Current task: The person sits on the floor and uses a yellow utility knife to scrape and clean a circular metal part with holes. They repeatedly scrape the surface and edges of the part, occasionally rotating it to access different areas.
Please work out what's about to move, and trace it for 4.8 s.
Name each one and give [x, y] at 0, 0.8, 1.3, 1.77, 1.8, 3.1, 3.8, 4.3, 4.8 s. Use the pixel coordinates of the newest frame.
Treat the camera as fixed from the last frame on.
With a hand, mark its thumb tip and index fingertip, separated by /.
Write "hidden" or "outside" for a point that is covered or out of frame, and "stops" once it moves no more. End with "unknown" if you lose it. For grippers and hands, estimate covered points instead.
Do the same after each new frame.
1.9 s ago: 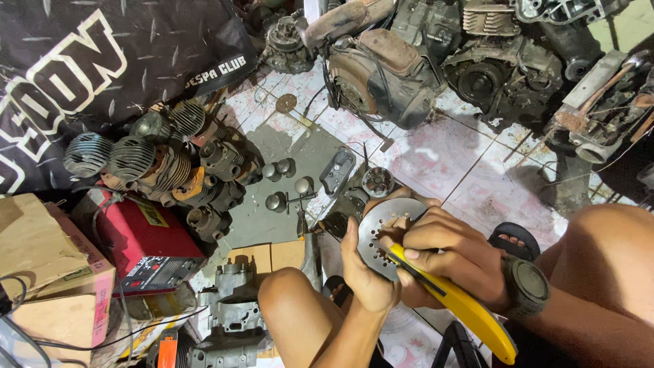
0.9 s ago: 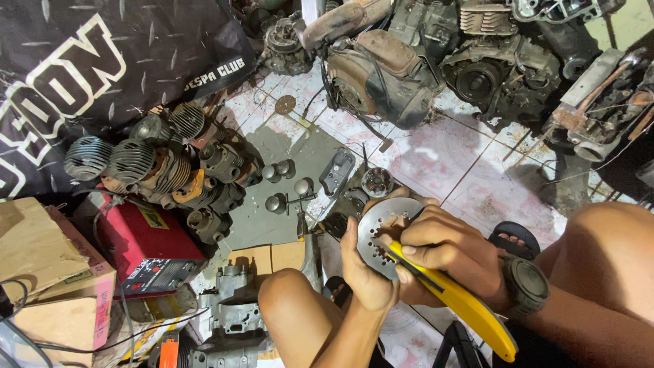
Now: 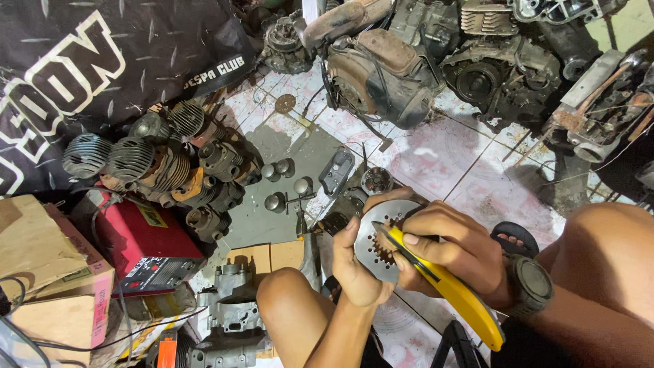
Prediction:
right hand: [402, 272]/[408, 246] [398, 272]/[406, 248] [397, 269]/[405, 246] [398, 268]/[405, 247] [397, 268]/[405, 247] [399, 269]/[408, 246] [402, 270]/[405, 245] [401, 279]/[405, 257] [415, 278]/[406, 264]

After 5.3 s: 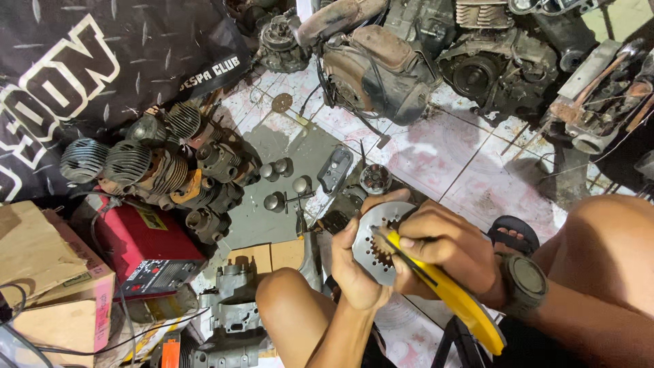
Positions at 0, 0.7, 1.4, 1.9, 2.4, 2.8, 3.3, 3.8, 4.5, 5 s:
yellow utility knife: [446, 287] [448, 289] [446, 291] [449, 292] [449, 289] [466, 271] [458, 217] [462, 217] [495, 252] [454, 272]
round metal plate with holes and toothed center: [388, 242] [389, 242] [389, 244] [388, 245] [388, 246] [389, 242] [394, 223] [397, 224] [396, 229] [390, 232]
left hand: [351, 227]/[400, 199] [352, 228]/[400, 200] [353, 230]/[400, 203] [352, 230]/[399, 202] [351, 232]/[399, 201] [341, 231]/[393, 207] [361, 222]/[375, 193] [349, 210]/[402, 192] [343, 214]/[393, 189] [337, 219]/[398, 191]
right hand: [415, 253]/[400, 246] [402, 274]/[402, 251] [401, 273]/[401, 253] [399, 284]/[400, 255] [396, 276]/[399, 253] [416, 262]/[431, 235] [412, 199]/[409, 186] [415, 195]/[410, 188] [449, 223]/[460, 189] [397, 259]/[408, 233]

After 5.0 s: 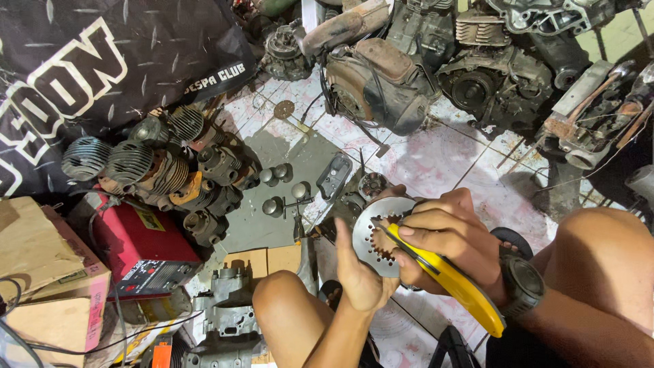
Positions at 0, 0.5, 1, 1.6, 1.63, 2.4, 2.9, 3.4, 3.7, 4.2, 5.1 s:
yellow utility knife: [450, 275] [436, 283] [444, 279] [441, 282] [442, 280] [446, 280] [451, 280] [461, 276] [449, 281] stops
left hand: [337, 223]/[397, 197] [350, 226]/[399, 202] [353, 230]/[399, 205] stops
right hand: [396, 262]/[406, 236] [386, 270]/[391, 249] [390, 261]/[402, 244] [392, 262]/[400, 246] [393, 262]/[401, 244] [400, 261]/[413, 244] [404, 259]/[414, 241] [409, 262]/[422, 242] [399, 261]/[407, 248] stops

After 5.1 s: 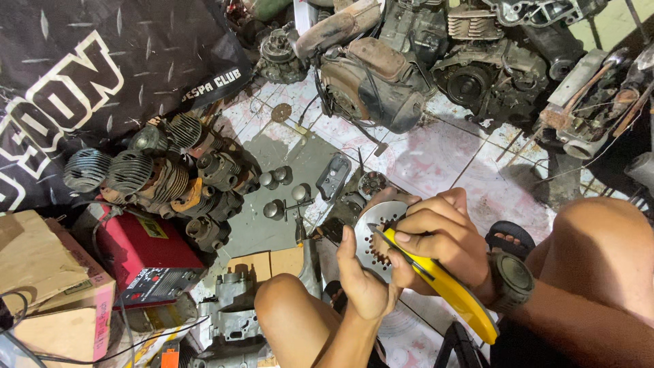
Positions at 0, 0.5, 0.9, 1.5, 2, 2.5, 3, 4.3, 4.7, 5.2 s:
yellow utility knife: [442, 281] [441, 282] [457, 279] [442, 281] [436, 286] stops
right hand: [391, 260]/[397, 249] [392, 260]/[402, 249] [407, 261]/[419, 247] [389, 263]/[400, 246] [388, 265]/[395, 252] [388, 269]/[397, 256] [393, 269]/[400, 254] [392, 265]/[403, 252] stops

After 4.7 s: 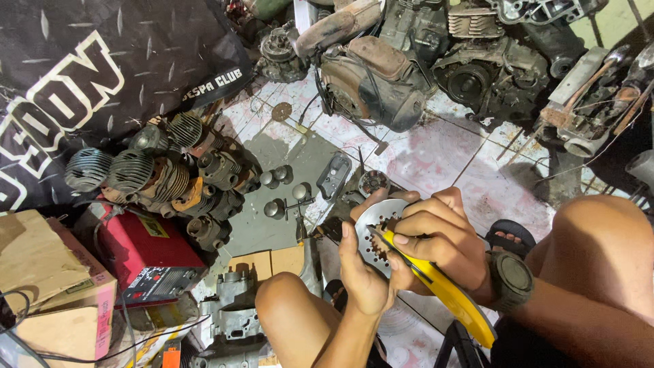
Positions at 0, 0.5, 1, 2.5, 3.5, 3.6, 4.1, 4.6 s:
yellow utility knife: [439, 283] [438, 284] [439, 285] [437, 262] [431, 273] stops
round metal plate with holes and toothed center: [387, 238] [387, 238] [387, 239] [378, 224] [382, 231] stops
left hand: [346, 231]/[385, 199] [345, 230]/[384, 199] [345, 232]/[384, 200] [314, 214]/[373, 204] [339, 226]/[376, 195] stops
right hand: [391, 265]/[402, 249] [389, 263]/[399, 251] [391, 265]/[399, 252] [386, 242]/[394, 230] [387, 252]/[389, 238] [383, 258]/[389, 247] [389, 252]/[393, 241] [386, 257]/[393, 246]

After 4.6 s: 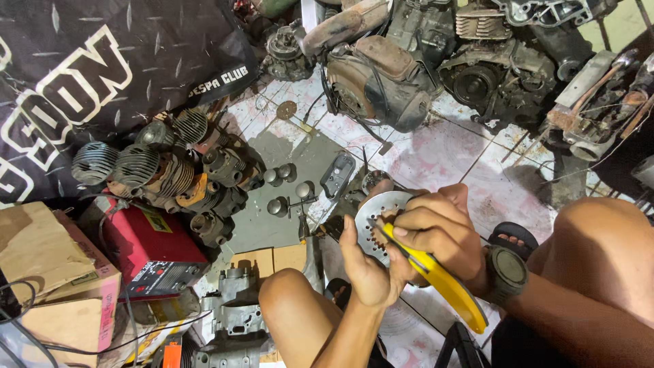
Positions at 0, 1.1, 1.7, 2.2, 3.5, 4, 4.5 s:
right hand: [392, 254]/[399, 243] [384, 251]/[392, 238] [388, 246]/[391, 231] [381, 257]/[383, 239] [385, 248]/[392, 229] [385, 255]/[394, 240] [388, 242]/[391, 230]

